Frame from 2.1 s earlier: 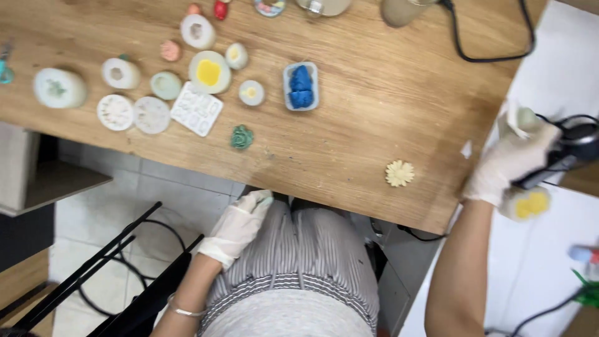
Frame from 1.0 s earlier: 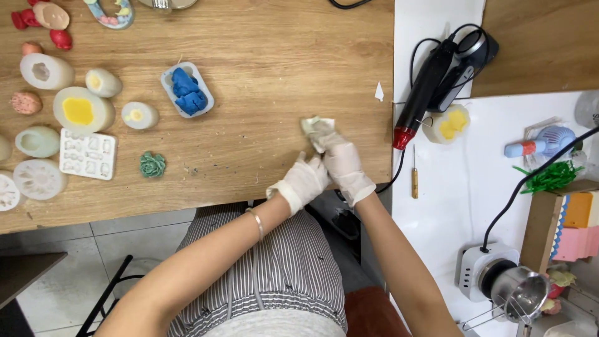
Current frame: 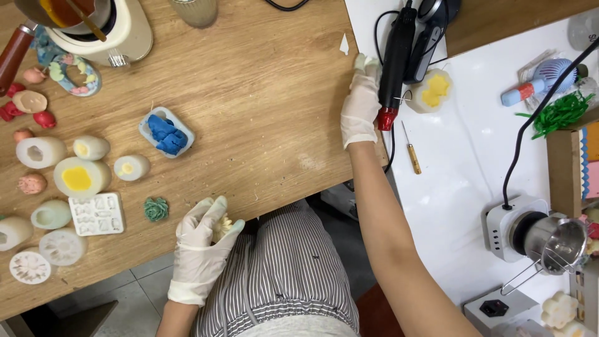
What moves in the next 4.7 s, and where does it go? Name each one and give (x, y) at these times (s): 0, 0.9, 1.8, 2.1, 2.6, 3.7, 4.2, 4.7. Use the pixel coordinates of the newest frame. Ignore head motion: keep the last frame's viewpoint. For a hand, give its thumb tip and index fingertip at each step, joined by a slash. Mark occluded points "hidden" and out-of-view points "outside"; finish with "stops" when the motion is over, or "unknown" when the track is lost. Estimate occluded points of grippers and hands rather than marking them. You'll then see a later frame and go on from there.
white folded tissue: (365, 65) (356, 143) (380, 96) (269, 136) (263, 138) (259, 121) (268, 129) (320, 110)
cream wax daisy: (223, 227) (223, 217) (220, 227) (218, 223) (211, 234) (210, 243) (209, 230) (226, 182)
left hand: (242, 224)/(230, 200) (236, 216)/(222, 193) (233, 230)/(217, 203) (233, 226)/(216, 198) (236, 231)/(213, 204) (240, 237)/(215, 218) (239, 219)/(212, 196) (310, 67)/(299, 40)
right hand: (358, 74)/(364, 52) (351, 156)/(353, 134) (369, 114)/(365, 98) (283, 146)/(274, 139) (276, 137)/(269, 143) (270, 139)/(247, 130) (289, 142)/(269, 141) (327, 134)/(310, 116)

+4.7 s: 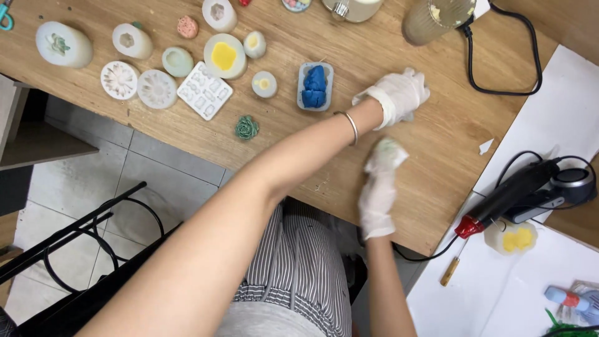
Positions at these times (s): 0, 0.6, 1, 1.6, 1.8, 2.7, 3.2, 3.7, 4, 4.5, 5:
white folded tissue: (389, 154) (330, 149) (364, 81) (344, 84) (309, 85) (350, 138) (293, 134) (408, 126) (323, 62) (297, 129) (275, 160)
cream wax daisy: (318, 150) (375, 128) stops
rectangular mold with blue wax: (315, 86) (290, 107) (264, 66) (144, 151) (145, 159) (136, 161) (159, 164) (166, 173) (164, 175) (167, 180) (173, 178)
left hand: (405, 119)/(416, 97) (296, 132)/(307, 62) (286, 99)/(300, 29) (181, 181)/(161, 121) (185, 193)/(166, 128) (187, 197)/(180, 132) (190, 200)/(193, 133) (187, 206)/(184, 139) (193, 204)/(190, 142) (194, 206)/(189, 146) (198, 207)/(195, 140)
right hand: (377, 171)/(379, 150) (345, 167)/(333, 144) (359, 100)/(355, 75) (348, 84)/(341, 72) (308, 72)/(321, 71) (360, 106)/(363, 110) (288, 126)/(297, 126) (425, 104)/(434, 100) (329, 54)/(321, 51) (313, 143)/(293, 129) (286, 171)/(271, 160)

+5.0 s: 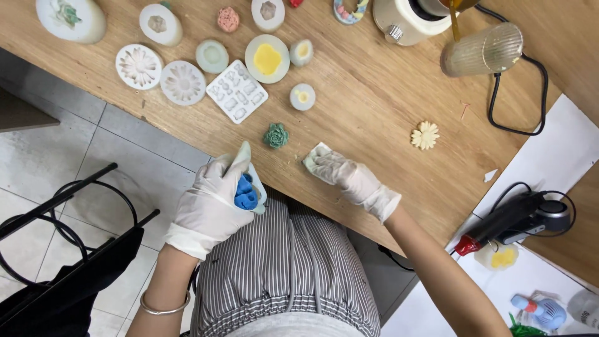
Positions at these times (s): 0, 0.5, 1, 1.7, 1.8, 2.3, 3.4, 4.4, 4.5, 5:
white folded tissue: (318, 157) (343, 156) (401, 173) (422, 151) (414, 148) (442, 160) stops
rectangular mold with blue wax: (247, 191) (338, 134) (411, 122) (430, 78) stops
small white pointed scrap: (490, 175) (490, 175) (502, 164) (474, 149) (462, 145) (438, 112) (389, 116) (364, 46) (364, 48) (363, 83)
left hand: (251, 212)/(246, 141) (328, 155)/(354, 86) (395, 134)/(433, 84) (404, 182)/(425, 152) (398, 178)/(414, 163) (358, 190)/(369, 169) (270, 134)/(272, 126) (246, 154)/(247, 146) (247, 156)/(246, 155) (251, 154)/(252, 144)
right hand: (326, 167)/(310, 155) (343, 174)/(333, 157) (489, 163)/(488, 171) (460, 142)/(463, 149) (448, 139)/(449, 146) (419, 115)/(420, 123) (384, 129)/(390, 128) (365, 60)/(367, 60) (365, 62)/(364, 61) (356, 84)/(355, 77)

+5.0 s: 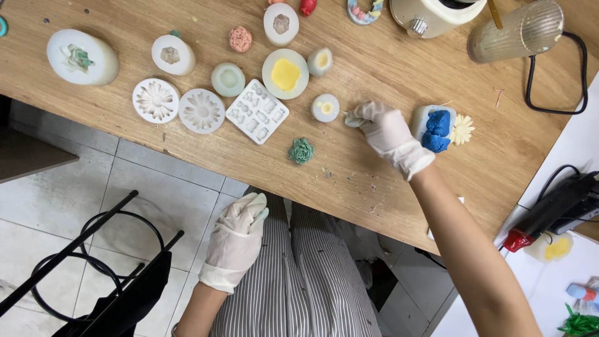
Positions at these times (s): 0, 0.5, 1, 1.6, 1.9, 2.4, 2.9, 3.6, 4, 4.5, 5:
small white pointed scrap: (362, 124) (366, 153) (380, 148) (380, 147) (380, 147) (403, 149) (345, 79) (349, 120) (352, 143) (340, 155) (353, 161)
small round mold with pale yellow wax: (326, 108) (326, 108) (326, 108) (326, 108) (326, 108) (319, 109) (248, 168) (234, 180) (286, 172) (333, 164) (350, 168)
left hand: (263, 215)/(263, 204) (289, 210)/(288, 197) (419, 236)/(394, 196) (425, 318)/(431, 308) (411, 259)/(410, 252) (334, 124)/(314, 84) (278, 172)/(244, 149) (268, 183)/(230, 165) (306, 179)/(283, 153) (336, 179)/(332, 142) (343, 184)/(351, 143)
right hand: (356, 126)/(354, 120) (371, 162)/(372, 154) (391, 159)/(393, 151) (413, 161)/(411, 141) (394, 159)/(400, 145) (395, 156)/(400, 152) (350, 87)/(352, 83) (321, 123)/(307, 120) (363, 155)/(359, 141) (350, 167)/(347, 160) (363, 168)/(356, 161)

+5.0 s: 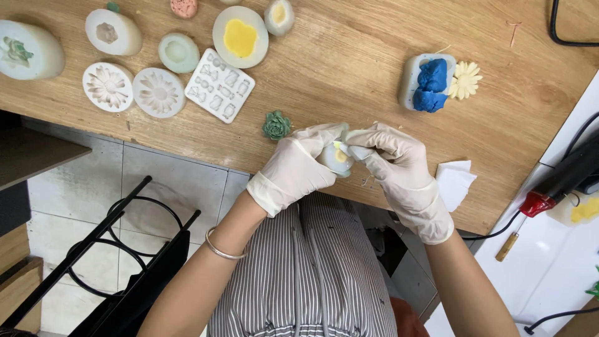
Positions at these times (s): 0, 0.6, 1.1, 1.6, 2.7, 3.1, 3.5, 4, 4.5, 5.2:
small white pointed scrap: (344, 148) (358, 127) (347, 126) (348, 138) (370, 119) (356, 144) (369, 150) (369, 150) (378, 142) (366, 140)
small round mold with pale yellow wax: (338, 156) (336, 146) (335, 145) (330, 130) (335, 113) (301, 90) (353, 40) (330, 42) stops
small egg-shaped mold with yellow wax: (279, 16) (279, 16) (279, 16) (279, 16) (279, 16) (279, 16) (279, 16) (285, 24) outside outside
left hand: (335, 172)/(344, 127) (343, 167)/(346, 121) (342, 168)/(344, 125) (344, 149)/(340, 102) (320, 112)/(338, 100) (323, 98)/(305, 75) (355, 79)/outside (280, 33)/(275, 6) outside outside
right hand: (356, 154)/(349, 147) (369, 131)/(364, 123) (360, 127)/(352, 122) (365, 142)/(355, 135) (381, 134)/(387, 129) (362, 152)/(365, 145) (372, 160)/(376, 153) (376, 157)/(378, 146) (388, 150)/(395, 137) (424, 162)/(434, 155)

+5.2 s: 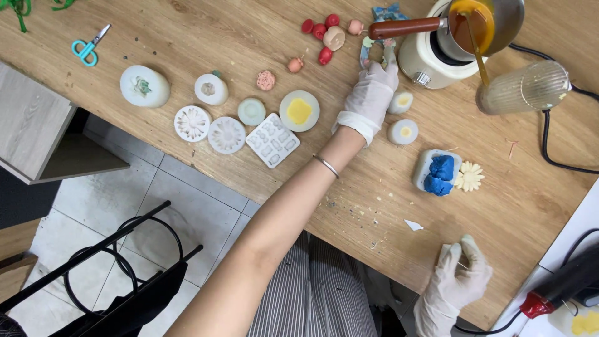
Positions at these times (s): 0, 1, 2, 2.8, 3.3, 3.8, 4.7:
white folded tissue: hidden (416, 240) (285, 126) (284, 142) (298, 173) (292, 104) (321, 186)
white mold with hexagonal cavity: (377, 72) (331, 83) stops
large round mold with bright yellow wax: (299, 110) (299, 110) (299, 110) (299, 110) (276, 134) (294, 56) (293, 47)
bunch of red and peach wax pieces: (328, 36) outside outside outside outside hidden hidden
left hand: (382, 81)/(385, 60) (329, 33)/outside (250, 51)/(242, 46) (275, 56)/(258, 55) (265, 147)/(266, 93) (285, 74)/(288, 32) (253, 178)/(249, 148)
right hand: (455, 247)/(464, 242) (423, 250)/(429, 247) (305, 141)/(288, 127) (320, 162)/(293, 153) (319, 195)/(302, 183) (310, 143)/(293, 122) (342, 218)/(322, 198)

